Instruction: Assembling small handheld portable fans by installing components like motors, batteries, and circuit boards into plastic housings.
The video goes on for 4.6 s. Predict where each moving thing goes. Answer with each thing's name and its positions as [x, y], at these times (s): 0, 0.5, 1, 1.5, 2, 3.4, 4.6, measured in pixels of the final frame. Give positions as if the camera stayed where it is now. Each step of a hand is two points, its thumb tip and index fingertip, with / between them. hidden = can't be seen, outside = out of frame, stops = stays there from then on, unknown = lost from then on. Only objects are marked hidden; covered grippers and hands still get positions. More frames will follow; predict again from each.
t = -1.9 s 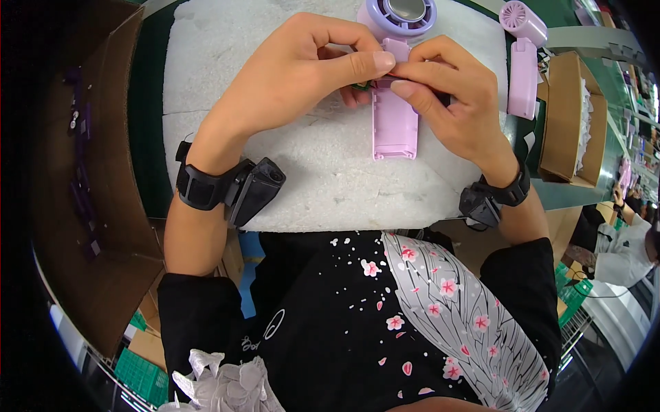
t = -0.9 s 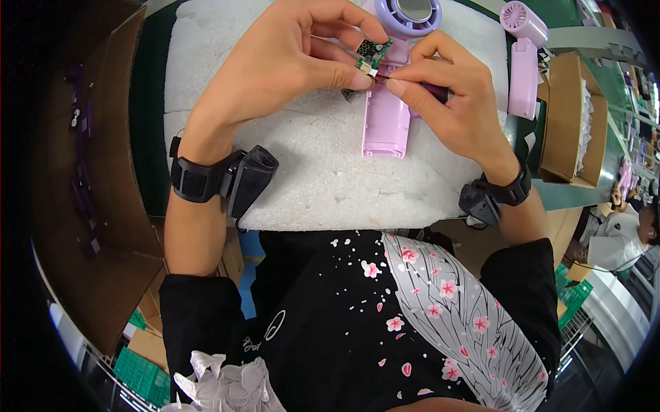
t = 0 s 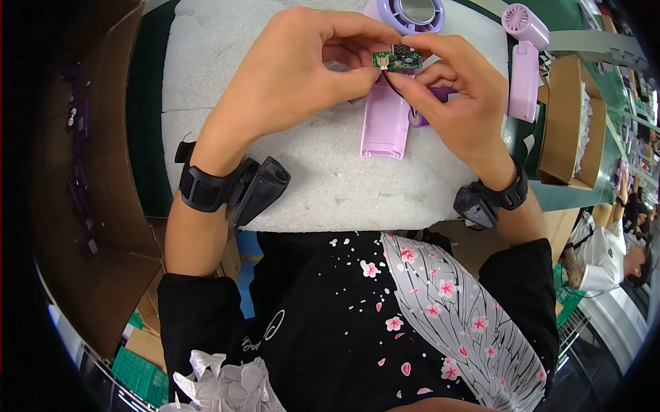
purple two-cell battery pack: [433, 102] [434, 104] [431, 112] [433, 120] [433, 119] [440, 91] [439, 91]
left hand: [365, 71]/[388, 39] [366, 69]/[381, 52] [371, 83]/[387, 56] [378, 91]/[390, 58] [373, 86]/[382, 57] [360, 76]/[387, 52] [359, 73]/[390, 49]
right hand: [401, 76]/[406, 39] [404, 75]/[411, 42] [402, 74]/[417, 54] [404, 77]/[412, 59] [407, 74]/[412, 57] [449, 105]/[453, 84] [465, 104]/[467, 101]

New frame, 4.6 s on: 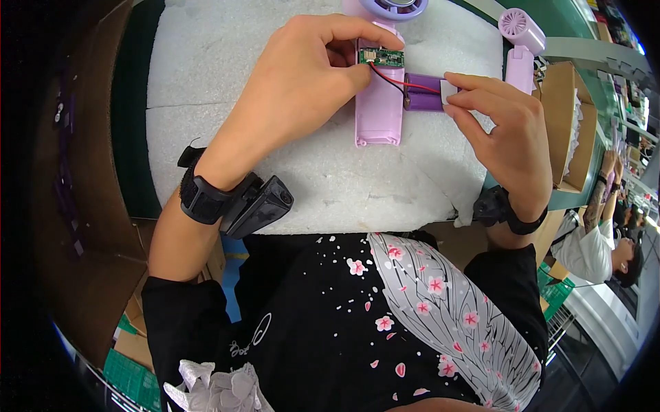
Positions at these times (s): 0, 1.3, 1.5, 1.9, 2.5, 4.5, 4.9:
pink fan housing with lavender head: [381, 67] [381, 67] [381, 67] [381, 67] [381, 67] [389, 57] [386, 54]
purple two-cell battery pack: [432, 93] [434, 109] [430, 125] [455, 132] [420, 124] [398, 107] [391, 104]
left hand: [352, 72]/[384, 49] [350, 71]/[373, 46] [349, 71]/[370, 43] [351, 71]/[372, 40] [361, 64]/[380, 40] [377, 81]/[394, 49] [379, 95]/[390, 50]
right hand: [457, 107]/[460, 104] [412, 119]/[411, 98] [418, 129]/[394, 87] [452, 186]/[393, 72] [413, 164]/[398, 75] [397, 139]/[412, 108] [387, 137]/[404, 100]

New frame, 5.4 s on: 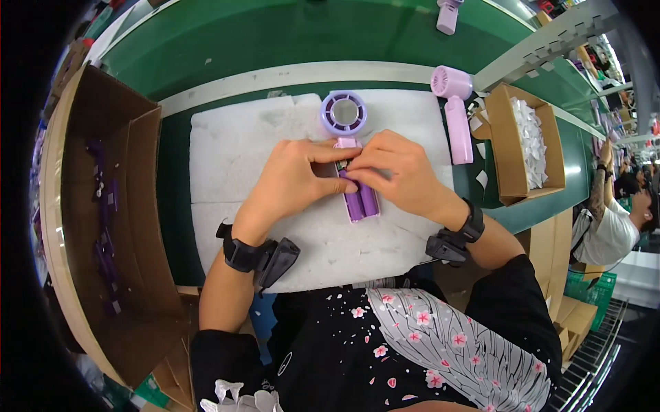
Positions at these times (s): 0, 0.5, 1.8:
pink fan housing with lavender head: [351, 158] [347, 155] [392, 11]
small green circuit board: [343, 165] [342, 158] [394, 12]
purple two-cell battery pack: [360, 196] [354, 194] [408, 30]
left hand: [346, 186]/[353, 145] [342, 179]/[350, 139] [135, 147]/[125, 137]
right hand: [356, 179]/[353, 158] [359, 204]/[353, 160] [385, 140]/[373, 124]

